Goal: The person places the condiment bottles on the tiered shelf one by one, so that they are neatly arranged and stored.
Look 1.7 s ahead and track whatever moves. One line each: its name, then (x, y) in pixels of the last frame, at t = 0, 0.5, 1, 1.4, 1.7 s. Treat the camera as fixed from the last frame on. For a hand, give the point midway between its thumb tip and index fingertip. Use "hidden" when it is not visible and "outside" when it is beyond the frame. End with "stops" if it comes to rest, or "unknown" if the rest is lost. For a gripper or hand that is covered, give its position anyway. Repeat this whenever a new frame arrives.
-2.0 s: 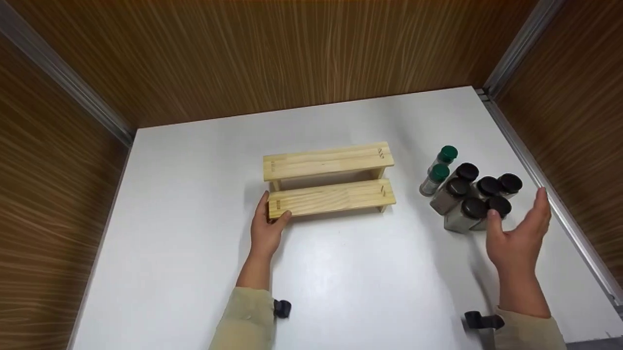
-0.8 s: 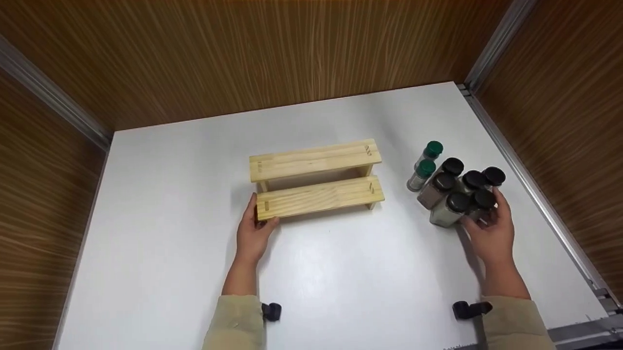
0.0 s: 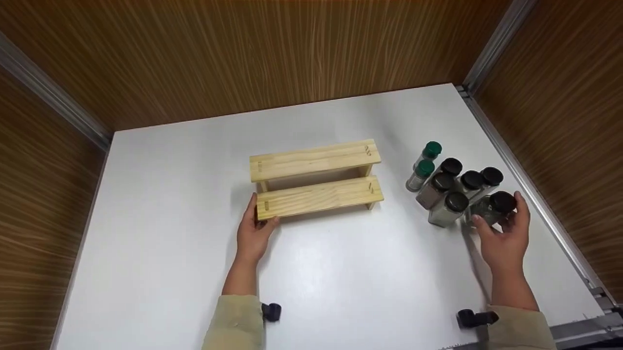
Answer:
black-capped jar of dark green herbs: (493, 208) (505, 197) (470, 179) (428, 169) (406, 162)
right hand: (498, 202) (515, 193) (481, 175) (437, 162) (415, 156)

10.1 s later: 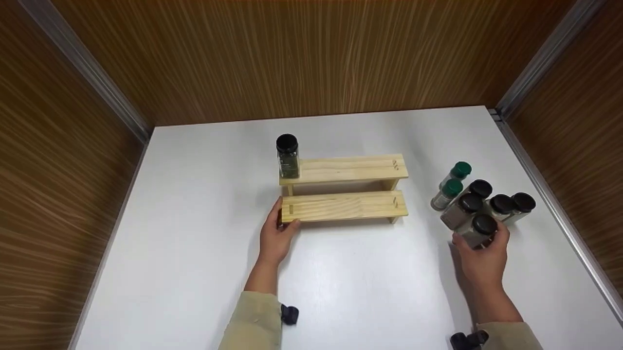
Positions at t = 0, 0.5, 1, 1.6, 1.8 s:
black-capped jar of pale seasoning: (476, 230) (477, 230) (477, 232) (460, 213) (450, 210)
right hand: (478, 224) (478, 225) (480, 226) (465, 210) (456, 204)

